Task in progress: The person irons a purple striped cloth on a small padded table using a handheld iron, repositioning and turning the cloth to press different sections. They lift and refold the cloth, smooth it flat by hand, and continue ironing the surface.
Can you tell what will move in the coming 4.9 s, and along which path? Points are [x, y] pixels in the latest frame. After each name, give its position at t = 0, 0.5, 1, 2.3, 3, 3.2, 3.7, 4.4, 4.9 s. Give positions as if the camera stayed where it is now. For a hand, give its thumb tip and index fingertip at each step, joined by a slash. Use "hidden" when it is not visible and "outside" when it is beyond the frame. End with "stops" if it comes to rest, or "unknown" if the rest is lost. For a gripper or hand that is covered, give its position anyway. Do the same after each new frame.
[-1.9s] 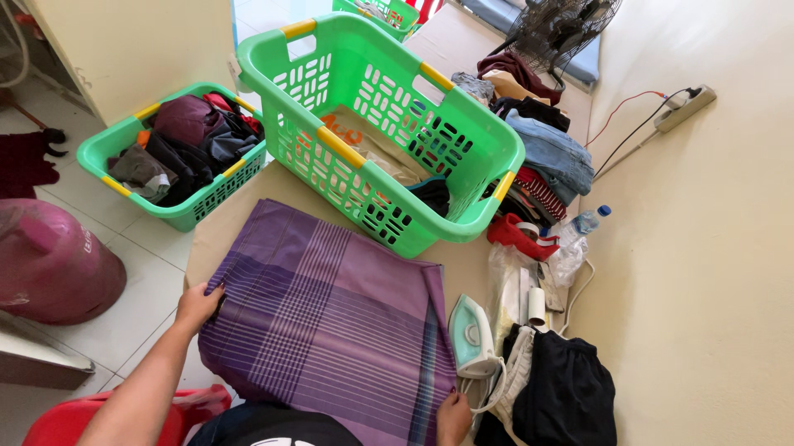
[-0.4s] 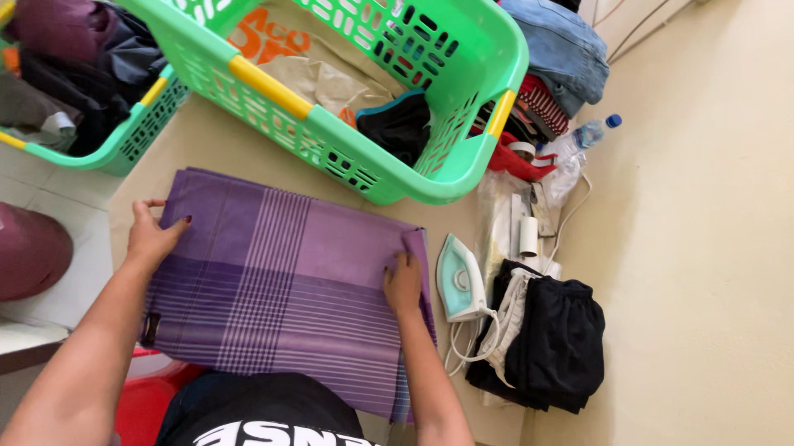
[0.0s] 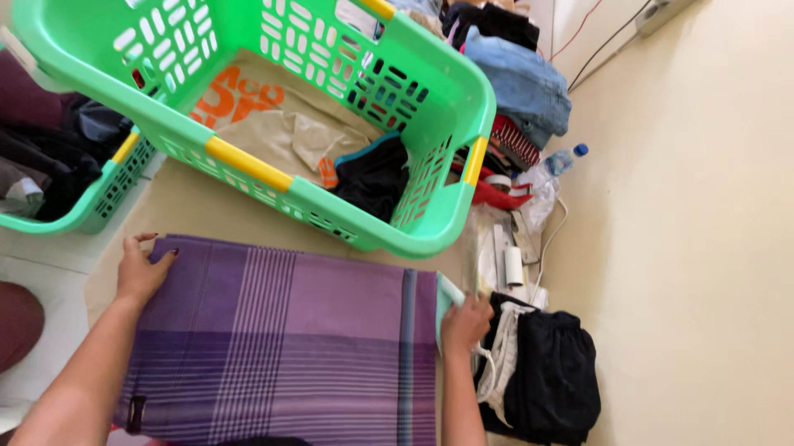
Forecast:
purple striped cloth: [283, 341] [283, 332] [290, 331] [293, 332] [290, 345] [291, 350] [291, 344] [296, 338] [293, 325]
mint green and white iron: [452, 310] [453, 319] [423, 337] [409, 321] [387, 374] [379, 383] [244, 395] [265, 276] [346, 308]
left hand: [178, 250]/[148, 231] [197, 235]/[198, 228] [194, 236]/[189, 233] [158, 369]/[121, 389] [164, 391]/[170, 386] [148, 392]/[157, 382] [138, 382]/[147, 390] [145, 394]/[145, 410] [141, 390]/[148, 396]
right hand: [454, 305]/[468, 293] [458, 304]/[473, 308] [434, 329]/[448, 328] [419, 302]/[434, 301] [396, 352]/[407, 338] [386, 357]/[396, 344] [264, 364]/[275, 346] [280, 250]/[295, 241] [362, 282]/[376, 275]

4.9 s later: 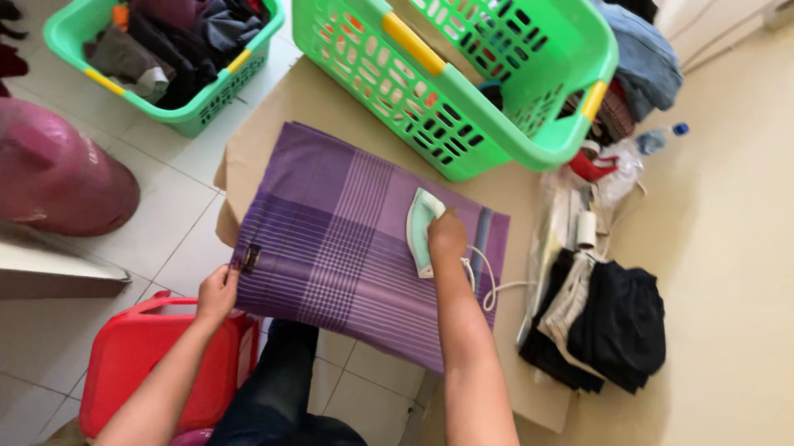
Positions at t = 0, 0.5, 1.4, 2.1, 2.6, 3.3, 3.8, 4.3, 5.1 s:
purple striped cloth: [368, 242] [367, 245] [358, 263] [356, 263] [340, 258] [355, 250] [374, 254] [371, 257] [390, 264]
mint green and white iron: [426, 230] [447, 278] [501, 249] [542, 215] [534, 196] stops
left hand: [239, 260]/[240, 269] [258, 265]/[259, 264] [285, 253]/[284, 249] [267, 246]/[268, 247] [243, 257]/[231, 266] [266, 267]/[228, 267] [279, 305]/[270, 287] [269, 294]/[266, 296] [317, 151]/[301, 122]
right hand: [437, 218]/[450, 215] [456, 261]/[471, 261] [508, 247]/[519, 251] [539, 216]/[553, 221] [523, 201]/[531, 201] [509, 257]/[532, 250] [487, 368]/[498, 378] [462, 364]/[486, 372] [540, 269]/[551, 259]

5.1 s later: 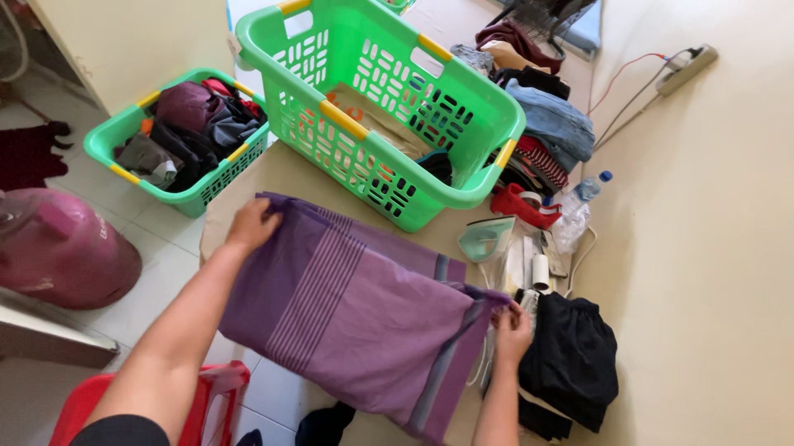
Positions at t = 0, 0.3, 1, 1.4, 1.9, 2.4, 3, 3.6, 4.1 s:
purple striped cloth: [357, 316] [345, 308] [351, 312] [350, 316] [355, 320] [350, 330] [333, 327] [345, 328] [308, 395]
left hand: [285, 214]/[272, 192] [184, 287]/[162, 269] [231, 349]/[241, 328] [238, 342]/[231, 315] [247, 343]/[244, 331] [230, 402]/[231, 396] [166, 376]/[179, 367] [137, 317]/[142, 307] outside/[22, 373]
right hand: [502, 313]/[512, 303] [458, 394]/[479, 389] [435, 439]/outside [405, 445]/outside outside outside [492, 434]/[486, 418] outside outside

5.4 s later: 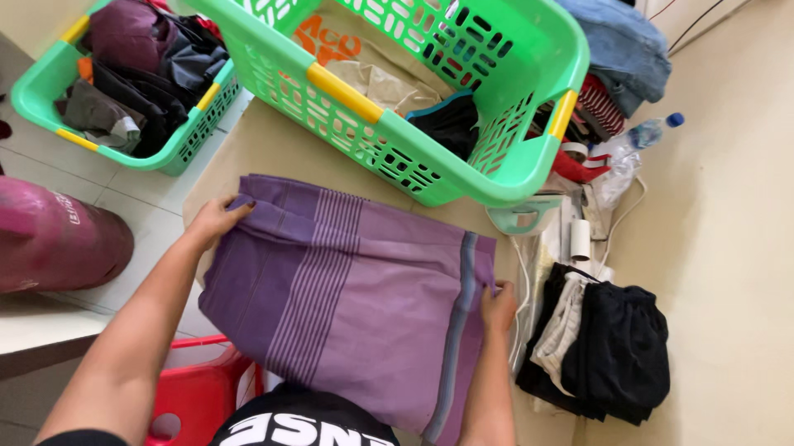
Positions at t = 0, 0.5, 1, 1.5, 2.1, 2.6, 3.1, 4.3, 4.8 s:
purple striped cloth: [354, 304] [354, 307] [352, 304] [344, 303] [355, 303] [356, 297] [364, 312] [374, 269] [359, 282]
left hand: [256, 205]/[250, 201] [298, 264]/[320, 239] [282, 235]/[289, 225] [268, 205]/[266, 198] [248, 211]/[246, 202] [244, 205]/[244, 201] [190, 163]/[194, 159] [142, 150]/[140, 139] [166, 183]/[167, 174]
right hand: [487, 281]/[498, 279] [463, 276]/[464, 255] [471, 272]/[474, 256] [486, 261]/[487, 247] [473, 261]/[480, 254] [487, 273]/[495, 269] [569, 307]/[576, 303] [592, 326]/[599, 320] [557, 330]/[561, 323]

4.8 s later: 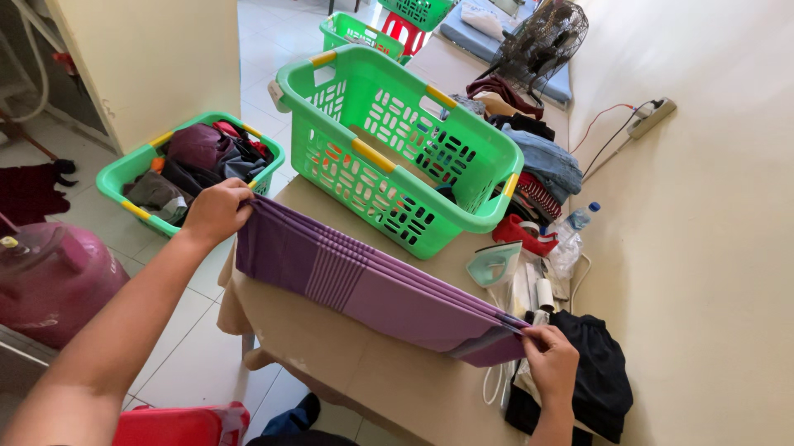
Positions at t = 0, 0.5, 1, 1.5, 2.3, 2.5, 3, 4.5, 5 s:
purple striped cloth: [372, 285] [374, 288] [411, 248] [392, 309] [365, 324] [354, 325] [356, 324] [358, 315] [361, 313]
left hand: [251, 204]/[252, 199] [254, 211]/[260, 203] [261, 143]/[263, 140] [290, 158]/[294, 157] [314, 204]/[307, 190] [287, 243]/[280, 224] [246, 304]/[231, 303] [225, 329]/[229, 329] [217, 306]/[222, 305]
right hand: [526, 335]/[527, 329] [525, 325]/[528, 315] [608, 332]/[614, 335] [589, 319]/[588, 318] [493, 298]/[510, 290] [470, 331]/[482, 323] [433, 411]/[455, 398] [464, 395]/[463, 386] [464, 381]/[460, 379]

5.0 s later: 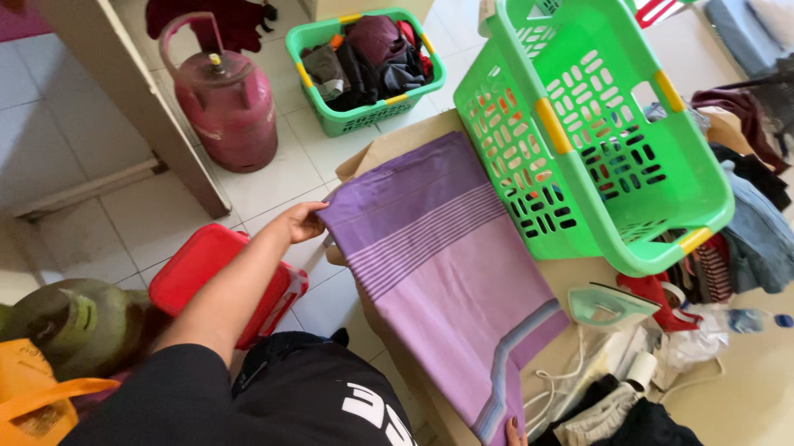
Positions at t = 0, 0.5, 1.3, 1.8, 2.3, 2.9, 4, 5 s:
purple striped cloth: [444, 273] [520, 245] [462, 252] [468, 250] [452, 253] [454, 267] [454, 267] [444, 238]
mint green and white iron: [608, 308] [608, 308] [608, 308] [608, 308] [608, 308] [608, 308] [554, 321] [423, 224]
left hand: [333, 198]/[337, 199] [446, 94]/[452, 92] [385, 199]/[375, 175] [391, 189]/[387, 170] [367, 213]/[363, 191] [347, 211]/[341, 198] [333, 212]/[326, 208] [349, 206]/[339, 198]
right hand: [504, 394]/[501, 389] [647, 401]/[645, 391] [484, 383]/[502, 394] [491, 387]/[502, 384] [458, 403]/[456, 408] [575, 354]/[576, 352] [558, 325]/[573, 328] [420, 214]/[438, 221]

